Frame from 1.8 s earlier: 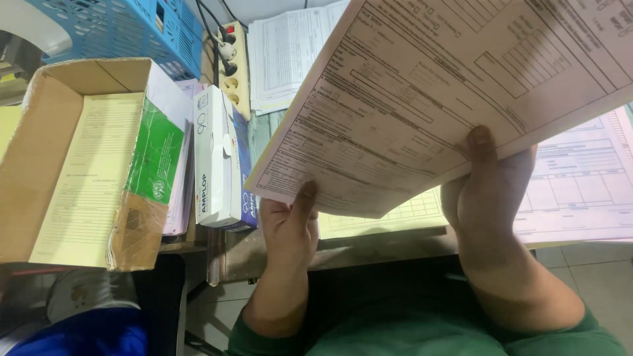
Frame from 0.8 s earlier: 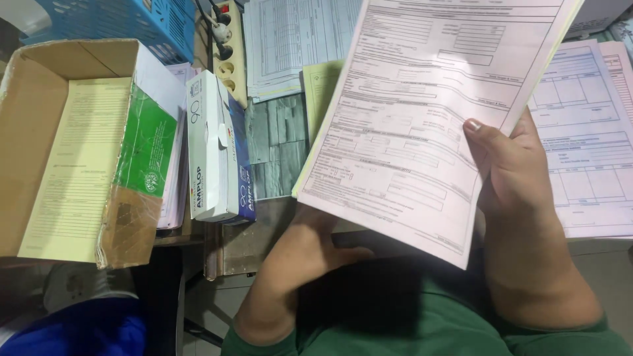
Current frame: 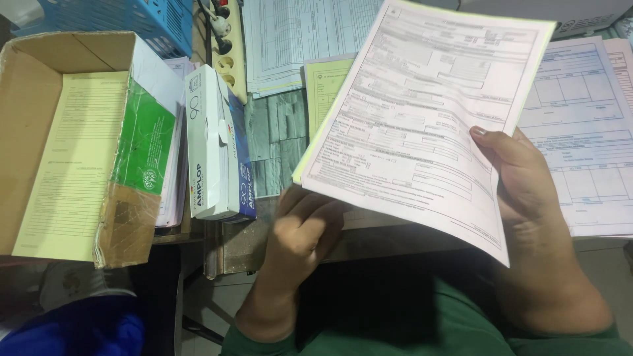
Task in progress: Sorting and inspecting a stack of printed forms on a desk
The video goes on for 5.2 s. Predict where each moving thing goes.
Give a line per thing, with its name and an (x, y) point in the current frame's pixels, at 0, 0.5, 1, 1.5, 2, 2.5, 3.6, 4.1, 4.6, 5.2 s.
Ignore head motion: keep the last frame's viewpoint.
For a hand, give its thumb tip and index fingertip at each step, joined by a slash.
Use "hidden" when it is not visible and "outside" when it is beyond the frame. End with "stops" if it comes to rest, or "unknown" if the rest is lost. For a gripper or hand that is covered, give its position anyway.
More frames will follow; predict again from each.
stack of pink printed forms: (427, 117) (403, 146) (410, 142) (411, 139) (396, 151) (376, 171) (392, 160) (405, 99) (411, 94) (437, 81)
yellow printed forms: (324, 99) (324, 99) (332, 102) (327, 109) (326, 112) hidden hidden hidden hidden hidden
left hand: (340, 211)/(343, 205) (318, 187)/(292, 164) (303, 194)/(288, 148) (314, 192)/(280, 148) (304, 189)/(308, 155) (310, 193)/(322, 176) (313, 230)/(315, 167) (316, 189)/(306, 137) (338, 153)/(306, 114) (345, 169)/(320, 131)
right hand: (472, 135)/(462, 108) (440, 163)/(437, 134) (441, 154)/(443, 134) (444, 158)/(446, 127) (435, 163)/(430, 132) (419, 182)/(417, 155) (471, 181)/(454, 142) (498, 153)/(516, 80) (488, 115)/(534, 90) (514, 101)/(550, 58)

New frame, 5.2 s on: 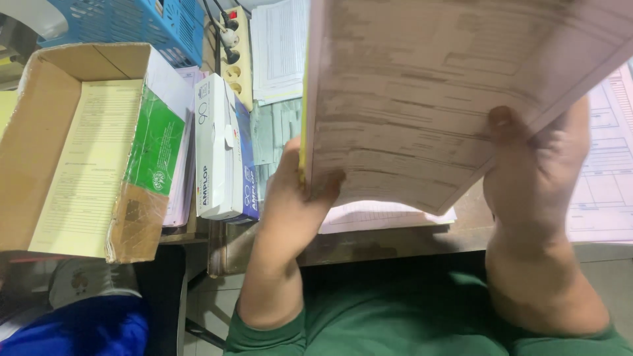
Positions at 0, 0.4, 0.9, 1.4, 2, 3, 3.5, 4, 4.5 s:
stack of pink printed forms: (425, 89) (426, 99) (400, 158) (415, 143) (404, 126) (403, 127) (456, 95) (412, 61) (396, 89)
left hand: (342, 171)/(318, 136) (331, 182)/(315, 154) (286, 185)/(262, 171) (295, 181)/(288, 168) (291, 172)/(285, 159) (293, 186)/(286, 167) (294, 222)/(326, 160) (337, 143)/(319, 131) (314, 136)/(310, 133)
right hand: (495, 108)/(527, 68) (511, 135)/(558, 99) (514, 154)/(542, 116) (501, 155)/(531, 114) (476, 152)/(499, 118) (621, 157)/(502, 85) (503, 134)/(525, 90) (459, 117)/(517, 67) (460, 109)/(492, 85)

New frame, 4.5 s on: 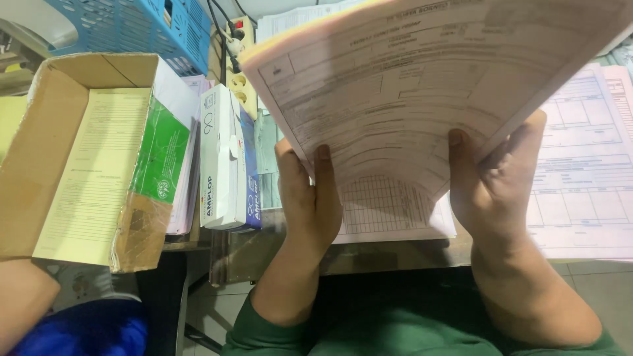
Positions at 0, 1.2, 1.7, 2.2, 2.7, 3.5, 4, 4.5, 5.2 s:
stack of pink printed forms: (401, 109) (445, 171) (541, 167) (600, 164) (591, 167) (594, 157) (592, 158) (566, 158) (566, 158)
stack of grid forms with blue markings: (386, 208) (386, 208) (386, 208) (386, 208) (386, 208) (386, 208) (386, 208) (386, 208) (370, 153)
left hand: (319, 152)/(314, 149) (368, 215)/(361, 166) (340, 215)/(345, 192) (343, 210)/(349, 192) (343, 213)/(350, 197) (343, 216)/(351, 199) (346, 217)/(353, 199) (371, 239)/(370, 217) (359, 242)/(357, 234)
right hand: (464, 130)/(496, 109) (514, 193)/(511, 148) unknown

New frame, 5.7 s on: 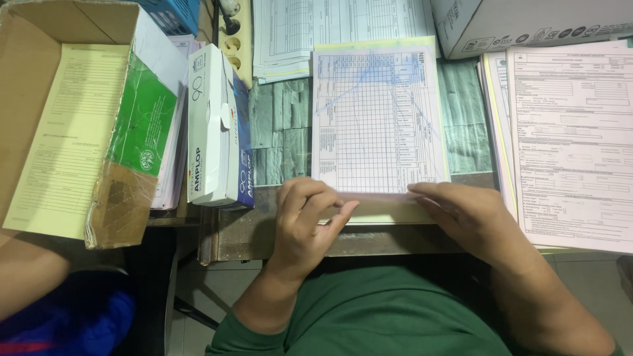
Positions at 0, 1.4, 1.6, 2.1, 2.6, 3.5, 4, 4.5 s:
left hand: (356, 203)/(337, 202) (367, 211)/(354, 208) (363, 208)/(362, 201) (366, 209)/(364, 206) (367, 206)/(362, 198) (363, 208)/(334, 173) (350, 209)/(359, 198) (371, 217)/(366, 222)
right hand: (422, 208)/(415, 189) (427, 199)/(429, 193) (432, 198)/(428, 192) (416, 215)/(413, 207) (432, 201)/(424, 194) (434, 195)/(430, 188) (431, 209)/(415, 196) (428, 196)/(428, 182)

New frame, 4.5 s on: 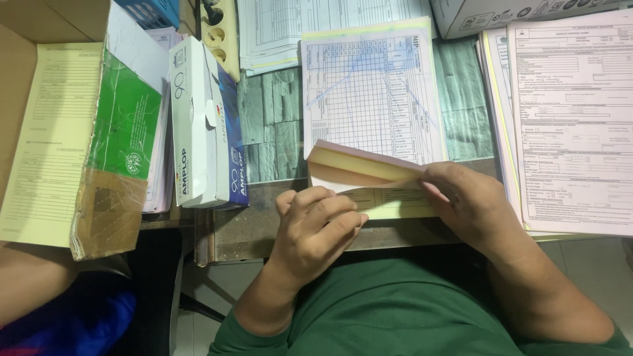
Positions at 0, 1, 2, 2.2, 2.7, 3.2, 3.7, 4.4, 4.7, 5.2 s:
left hand: (364, 215)/(360, 220) (354, 215)/(348, 202) (340, 218)/(354, 207) (342, 213)/(351, 203) (348, 209)/(335, 204) (348, 205)/(345, 204) (349, 204)/(322, 180) (341, 221)/(355, 211) (342, 214)/(352, 205) (350, 211)/(346, 209)
right hand: (425, 187)/(425, 173) (407, 210)/(411, 200) (423, 189)/(416, 192) (418, 203)/(411, 197) (414, 194)/(407, 186) (414, 202)/(405, 190) (421, 193)/(412, 180) (429, 190)/(414, 188) (426, 194)/(412, 193) (416, 198)/(411, 192)

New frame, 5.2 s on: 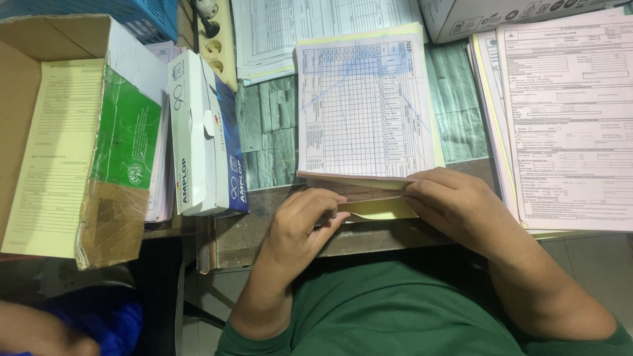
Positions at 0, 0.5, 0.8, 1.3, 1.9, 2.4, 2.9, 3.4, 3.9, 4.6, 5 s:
left hand: (348, 214)/(344, 212) (346, 212)/(348, 212) (344, 211)/(346, 210) (349, 207)/(344, 199) (344, 208)/(346, 204) (350, 214)/(342, 199) (346, 206)/(343, 204) (347, 209)/(319, 179) (332, 206)/(341, 199) (344, 206)/(346, 202) (341, 200)/(340, 199)
right hand: (413, 199)/(407, 194) (411, 205)/(406, 193) (410, 204)/(406, 197) (423, 191)/(405, 185) (405, 208)/(400, 201) (418, 192)/(407, 185) (406, 210)/(402, 200) (418, 193)/(411, 182) (423, 194)/(408, 192) (410, 195)/(406, 190) (409, 207)/(405, 196)

